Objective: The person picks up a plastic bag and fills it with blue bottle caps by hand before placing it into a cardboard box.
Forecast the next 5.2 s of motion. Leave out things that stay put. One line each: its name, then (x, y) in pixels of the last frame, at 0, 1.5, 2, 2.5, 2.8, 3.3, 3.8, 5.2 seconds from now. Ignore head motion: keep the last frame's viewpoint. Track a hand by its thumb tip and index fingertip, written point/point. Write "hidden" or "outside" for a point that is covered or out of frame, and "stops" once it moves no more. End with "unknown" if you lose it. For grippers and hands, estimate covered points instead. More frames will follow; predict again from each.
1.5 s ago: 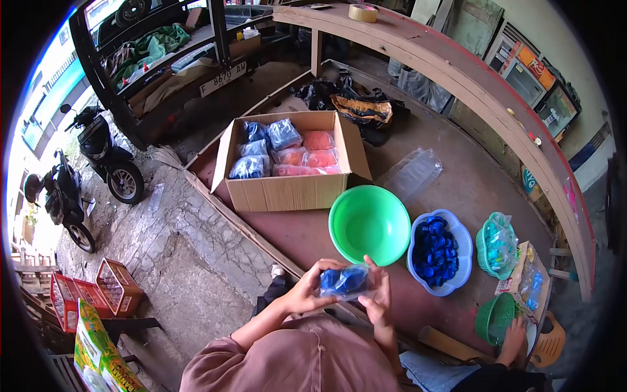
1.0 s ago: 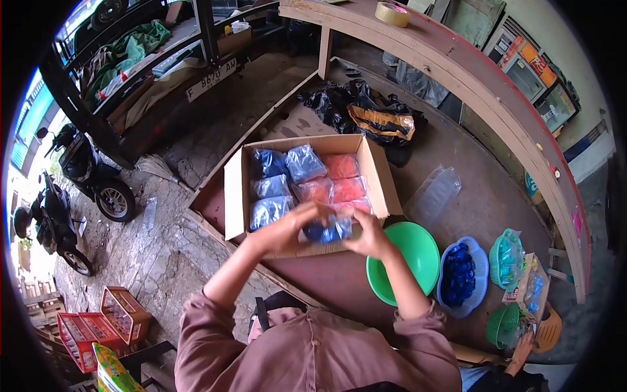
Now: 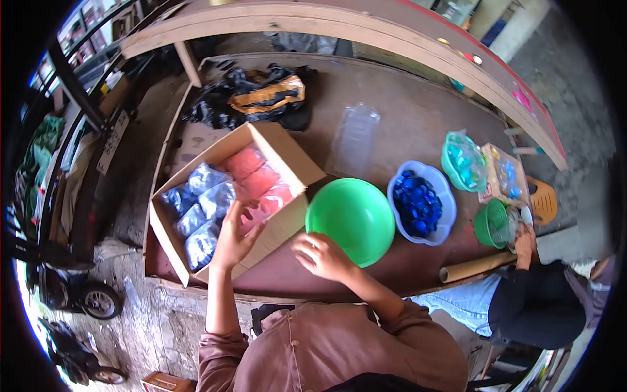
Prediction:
clear plastic bag: (355, 140) (372, 129) (362, 261) (356, 269) (350, 276) (360, 268) (382, 276) (424, 263)
left hand: (263, 224)/(256, 207) (358, 136)/(359, 130) (311, 270)/(313, 269) (342, 281)/(331, 273) (373, 270)/(359, 265) (355, 272)/(347, 261) (359, 268)/(361, 263) (407, 254)/(412, 243)
right hand: (299, 255)/(297, 248) (416, 243)/(419, 239) (397, 227)/(381, 217) (370, 271)/(365, 248) (368, 277)/(364, 266) (372, 262)/(370, 262) (393, 252)/(394, 261) (428, 274)/(434, 247)

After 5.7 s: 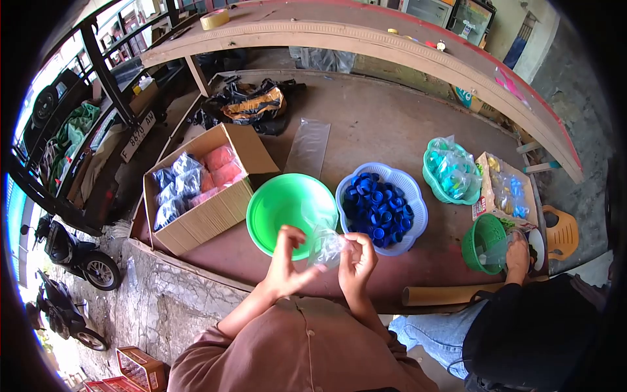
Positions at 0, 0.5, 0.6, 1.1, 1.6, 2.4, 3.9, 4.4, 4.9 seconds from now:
clear plastic bag: (326, 245) (316, 236) (314, 234) (313, 233) (318, 239) (329, 262) (335, 287) (329, 267) (334, 270)
left hand: (320, 261)/(305, 237) (311, 248)/(307, 239) (303, 245)/(298, 239) (299, 239)/(293, 232) (308, 245)/(305, 234) (322, 285)/(342, 232) (338, 301)/(363, 262) (322, 286)/(337, 253) (328, 290)/(330, 256)
right hand: (343, 246)/(346, 236) (328, 247)/(336, 235) (336, 246)/(342, 231) (333, 249)/(332, 230) (337, 250)/(332, 238) (342, 245)/(345, 236) (334, 289)/(331, 282) (374, 234)/(373, 225) (373, 233)/(372, 229)

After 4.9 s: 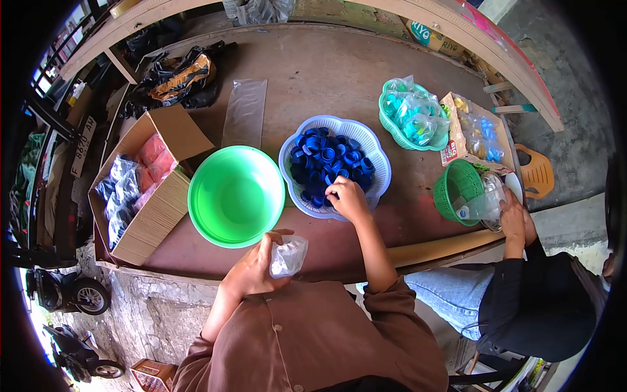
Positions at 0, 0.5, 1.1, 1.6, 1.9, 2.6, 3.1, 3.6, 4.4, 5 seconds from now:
clear plastic bag: (288, 256) (286, 257) (288, 257) (285, 256) (277, 256) (262, 266) (262, 260) (272, 263) (270, 257) (273, 262)
lavender plastic basket of blue caps: (334, 168) (334, 168) (334, 168) (334, 168) (335, 168) (338, 198) stops
blue bottle cap: hidden hidden hidden hidden hidden (326, 171) (346, 175) hidden hidden hidden
left hand: (287, 278)/(280, 243) (287, 278)/(278, 240) (292, 277)/(282, 238) (289, 277)/(280, 233) (280, 278)/(267, 238) (270, 285)/(250, 253) (271, 280)/(251, 240) (279, 281)/(261, 245) (277, 277)/(257, 241) (279, 282)/(259, 243)
right hand: (330, 197)/(328, 192) (343, 198)/(345, 192) (341, 199)/(340, 194) (350, 184)/(353, 170) (329, 224)/(330, 211) (324, 178)/(331, 160) (344, 180)/(346, 172) (314, 201)/(324, 189) (326, 213)/(318, 202) (329, 167)/(329, 160)

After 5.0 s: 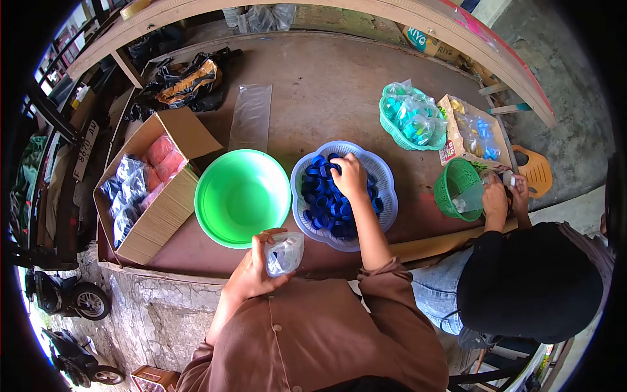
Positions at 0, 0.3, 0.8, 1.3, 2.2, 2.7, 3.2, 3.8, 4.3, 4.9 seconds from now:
right hand: (334, 166)/(335, 159) (341, 174)/(338, 164) (307, 219)/(311, 211) (352, 187)/(346, 190) (345, 184)/(344, 187) (294, 241)/(295, 235) (343, 179)/(344, 175) (351, 170)/(347, 175) (331, 189)/(332, 186) (343, 181)/(339, 172)

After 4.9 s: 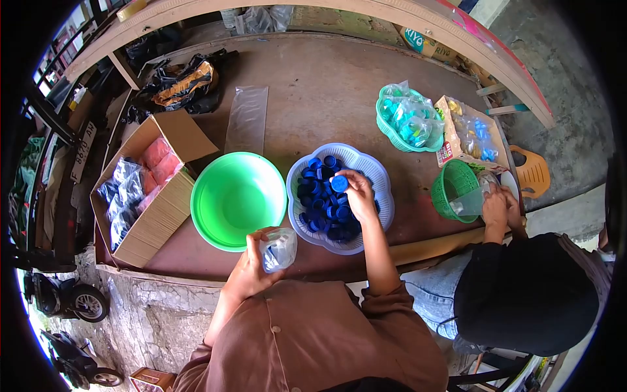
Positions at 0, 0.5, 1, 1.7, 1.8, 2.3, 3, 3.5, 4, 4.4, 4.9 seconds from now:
right hand: (338, 184)/(335, 175) (311, 212)/(310, 202) (341, 176)/(342, 177) (313, 212)/(312, 206) (328, 190)/(331, 183) (332, 184)/(341, 172) (290, 248)/(288, 229) (334, 161)/(336, 157) (346, 175)/(346, 164) (286, 232)/(285, 224) (334, 166)/(335, 163)

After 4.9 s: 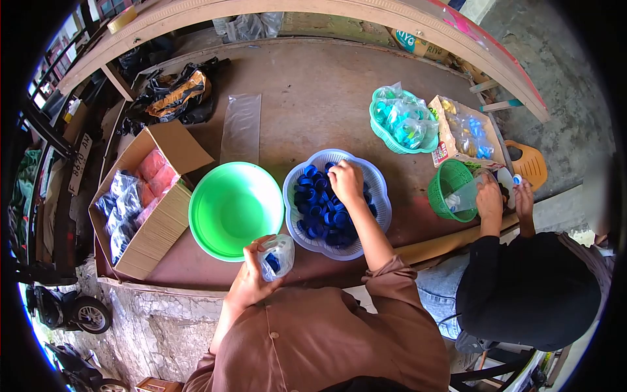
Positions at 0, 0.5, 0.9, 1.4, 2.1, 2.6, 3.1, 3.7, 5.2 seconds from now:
blue bottle cap: hidden hidden hidden hidden hidden (316, 183) (288, 238) hidden hidden
right hand: (330, 172)/(330, 169) (327, 199)/(326, 206) (327, 186)/(328, 182) (331, 174)/(337, 170) (320, 193)/(321, 190) (322, 180)/(318, 176) (298, 231)/(290, 224) (301, 189)/(305, 186) (312, 185)/(310, 190)

